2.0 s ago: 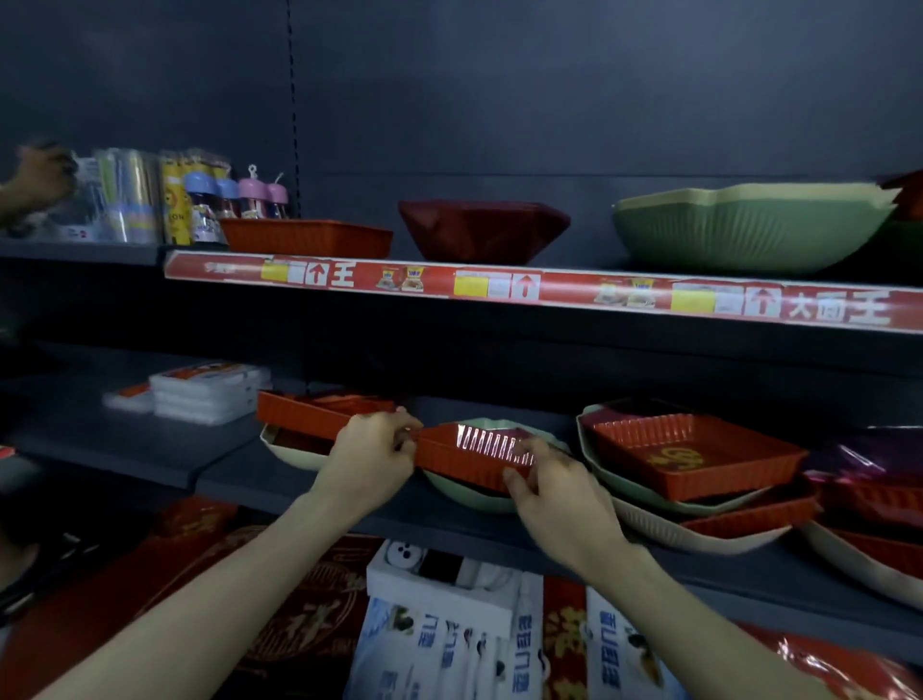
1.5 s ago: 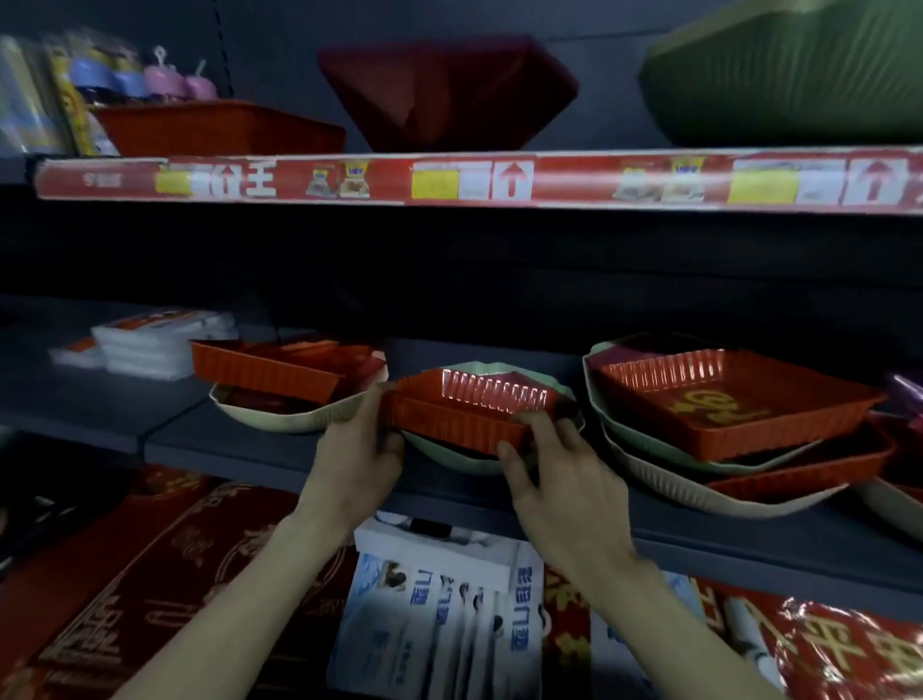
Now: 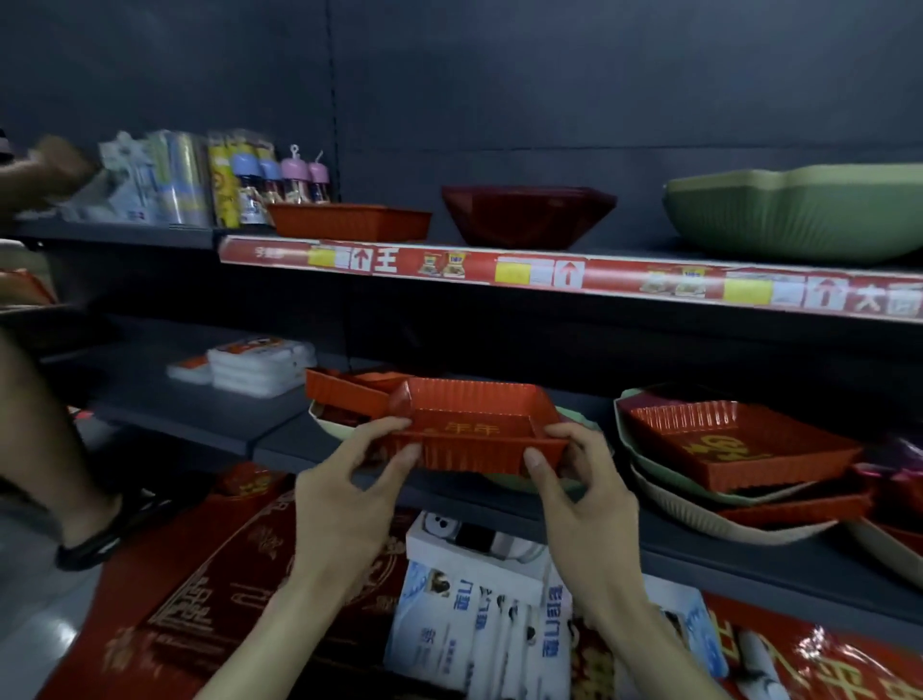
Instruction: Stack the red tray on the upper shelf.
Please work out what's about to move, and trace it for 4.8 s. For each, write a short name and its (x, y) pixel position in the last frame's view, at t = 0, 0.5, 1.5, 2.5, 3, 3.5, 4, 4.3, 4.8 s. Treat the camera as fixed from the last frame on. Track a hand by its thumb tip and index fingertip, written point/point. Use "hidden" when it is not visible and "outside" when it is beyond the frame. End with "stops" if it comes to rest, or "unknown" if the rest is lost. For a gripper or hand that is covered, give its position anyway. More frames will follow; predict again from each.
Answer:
red ribbed square tray: (473, 426) (401, 344) (300, 126) (333, 194) (328, 216) (329, 216) (341, 214) stops
left hand: (413, 452)/(408, 423) (290, 389)/(274, 342) (221, 155)/(204, 142) (271, 174)/(265, 166) (269, 210)/(264, 193) (261, 224)/(250, 202) (258, 242)/(273, 228) (349, 327)/(353, 321) (467, 441)/(466, 446)
right hand: (533, 456)/(545, 435) (494, 379)/(512, 345) (352, 165)/(358, 157) (377, 182)/(386, 175) (359, 209)/(374, 205) (340, 225)/(350, 193) (346, 255)/(364, 259) (392, 330)/(408, 326) (534, 453)/(536, 458)

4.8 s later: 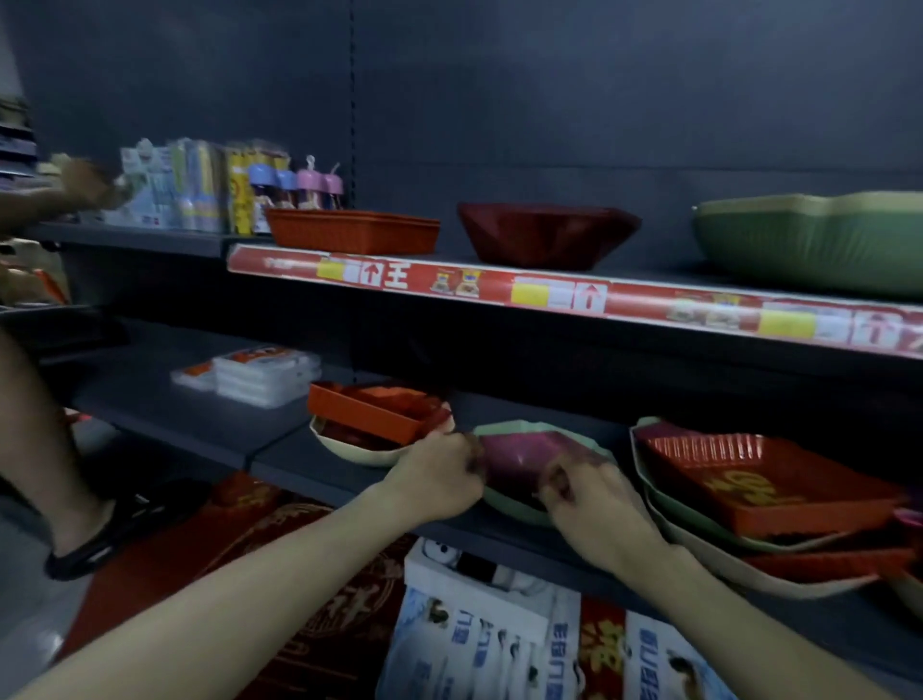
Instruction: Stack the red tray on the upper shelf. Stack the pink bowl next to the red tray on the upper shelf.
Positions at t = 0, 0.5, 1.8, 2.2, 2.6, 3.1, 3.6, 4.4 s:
translucent pink faceted bowl: (528, 460) (546, 468) (550, 474) (547, 458) (544, 462) (553, 476) (570, 395) (604, 54)
left hand: (474, 468)/(472, 474) (482, 483)/(481, 479) (512, 483)/(502, 474) (506, 468)/(499, 462) (500, 473)/(501, 466) (487, 473)/(479, 468) (420, 415)/(436, 408) (470, 126)/(472, 100)
right hand: (545, 486)/(547, 491) (578, 515)/(577, 494) (592, 490)/(596, 489) (592, 489)/(596, 487) (595, 503)/(603, 506) (655, 491)/(658, 460) (779, 483)/(757, 384) (678, 164)/(717, 95)

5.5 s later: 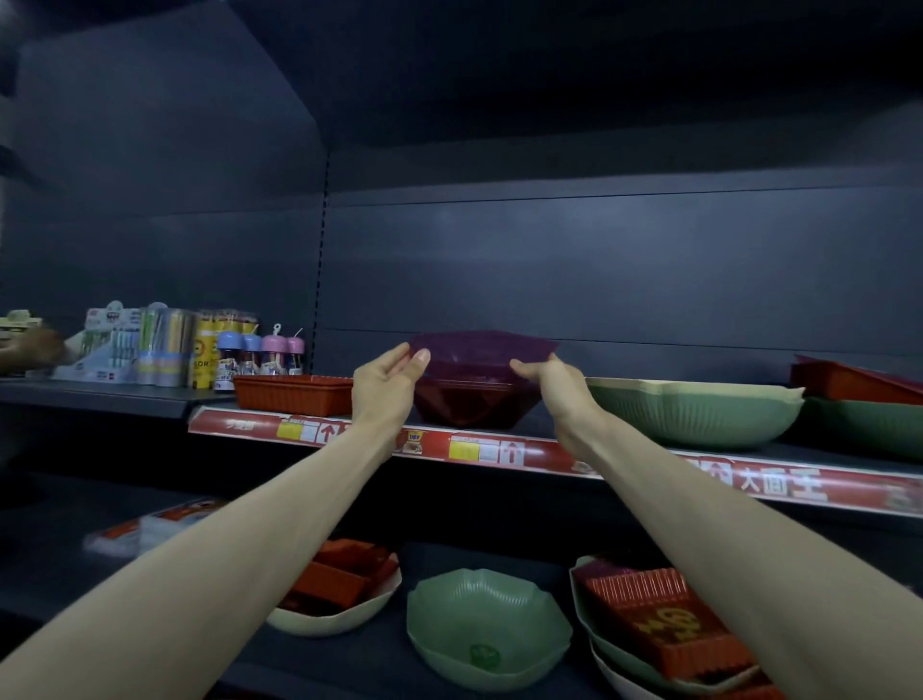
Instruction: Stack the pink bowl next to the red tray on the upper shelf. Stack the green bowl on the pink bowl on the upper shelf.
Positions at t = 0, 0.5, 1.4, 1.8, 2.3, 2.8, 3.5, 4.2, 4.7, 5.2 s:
translucent pink faceted bowl: (476, 362) (469, 398) (453, 397) stops
green scalloped bowl: (487, 628) (487, 628) (487, 628) (487, 628) (487, 628) (487, 628) (493, 646) (495, 685) (493, 682) (491, 695)
left hand: (426, 355)/(408, 346) (424, 372)/(411, 369) (397, 391)/(381, 378) (386, 419)/(386, 391) (415, 593)/(430, 561) outside/(441, 632) outside/(466, 667) outside/(409, 647) (428, 697)/(430, 679) outside/(426, 695)
right hand: (503, 357)/(532, 351) (507, 365)/(524, 369) (489, 383)/(512, 369) (482, 404)/(505, 378) (500, 622)/(508, 583) outside/(534, 651) outside/(521, 667) outside/(573, 680) outside/(565, 676) outside/(579, 694)

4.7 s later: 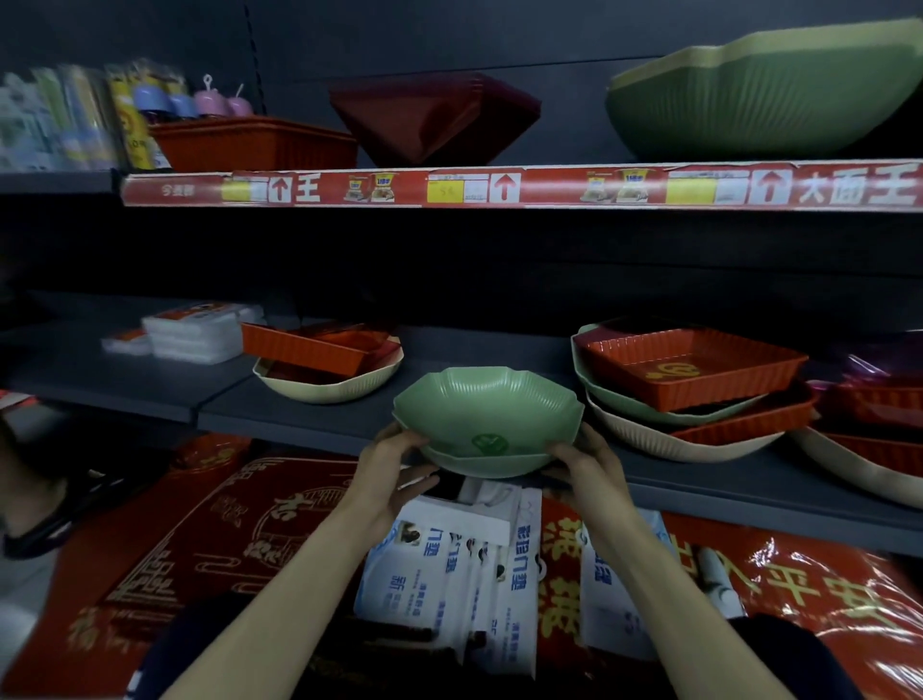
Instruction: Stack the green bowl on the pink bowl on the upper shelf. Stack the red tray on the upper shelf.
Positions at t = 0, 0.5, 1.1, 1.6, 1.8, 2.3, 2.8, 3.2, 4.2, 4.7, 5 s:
green scalloped bowl: (487, 420) (482, 424) (508, 375) (657, 132) outside outside outside (799, 25) (782, 64) (777, 56) (777, 56)
left hand: (427, 435)/(430, 423) (418, 452)/(421, 430) (387, 394)/(404, 342) (404, 171)/(436, 116) outside outside outside outside/(638, 14) outside/(633, 58) (761, 106)/(701, 75) (759, 261)/(756, 238)
right hand: (547, 445)/(559, 417) (548, 459)/(571, 426) (638, 433)/(638, 338) outside/(901, 85) unknown

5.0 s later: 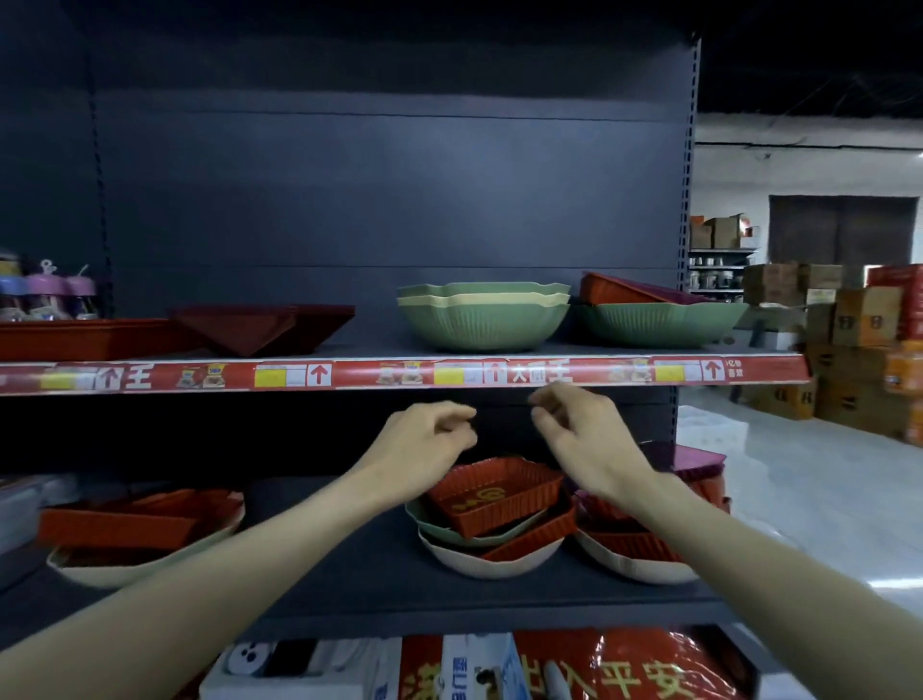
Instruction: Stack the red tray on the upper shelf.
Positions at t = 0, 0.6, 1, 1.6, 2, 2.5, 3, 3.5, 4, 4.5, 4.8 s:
red ribbed square tray: (492, 494) (492, 496) (490, 493) (484, 498) (484, 500) (423, 508) (289, 516) (94, 484) outside (23, 255) (37, 245)
left hand: (474, 430)/(479, 411) (459, 541)/(458, 495) (473, 533)/(475, 505) (453, 518)/(450, 522) (443, 513)/(447, 511) (374, 522)/(373, 524) (211, 548)/(202, 553) outside outside outside outside
right hand: (536, 411)/(529, 406) (553, 518)/(552, 483) (546, 502)/(547, 468) (533, 500)/(545, 486) (529, 510)/(548, 488) (477, 508)/(494, 511) (362, 513)/(381, 500) (209, 488)/(236, 458) (68, 371)/(110, 342) (94, 283)/(135, 270) (85, 258)/(124, 250)

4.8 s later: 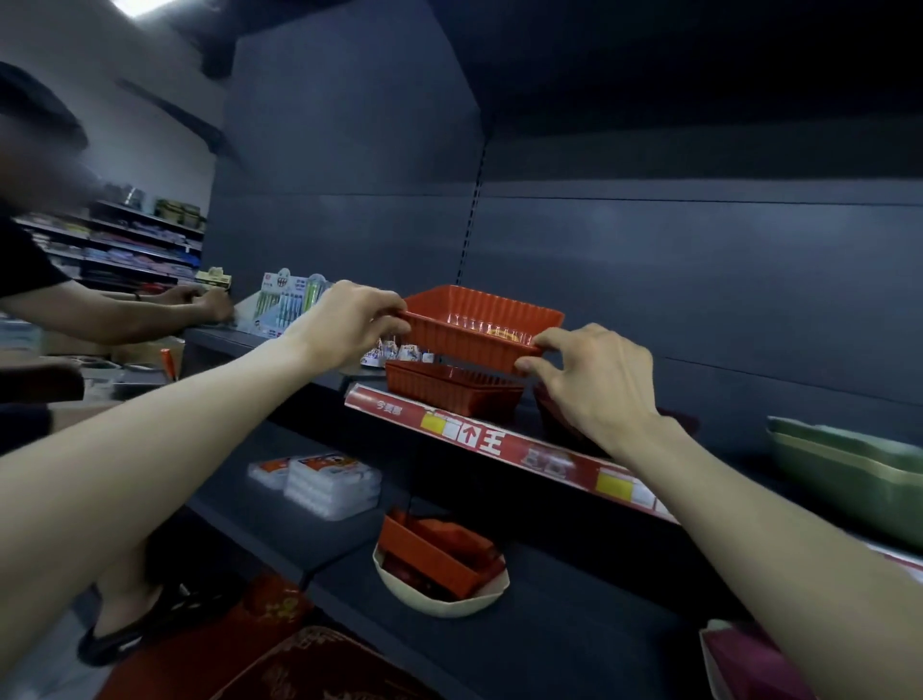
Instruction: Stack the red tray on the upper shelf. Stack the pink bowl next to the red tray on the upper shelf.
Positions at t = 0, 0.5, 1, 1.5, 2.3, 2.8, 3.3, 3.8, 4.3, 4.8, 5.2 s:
red ribbed square tray: (473, 328) (457, 340) (437, 362) (431, 377) (436, 377) (452, 373) stops
translucent pink faceted bowl: (753, 665) (753, 665) (753, 665) (753, 665) (753, 665) (753, 665) (753, 665) (753, 665) (785, 692) (781, 696) outside
left hand: (404, 321)/(404, 319) (392, 324)/(396, 321) (396, 348)/(396, 344) (380, 356)/(396, 356) (380, 374)/(391, 370) (431, 429)/(436, 412) (609, 593)/(603, 550) outside/(775, 685) outside outside outside
right hand: (518, 351)/(538, 345) (484, 346)/(505, 350) (488, 371)/(486, 362) (475, 377)/(481, 382) (478, 384)/(492, 386) (507, 436)/(517, 429) (656, 594)/(663, 561) outside outside outside outside

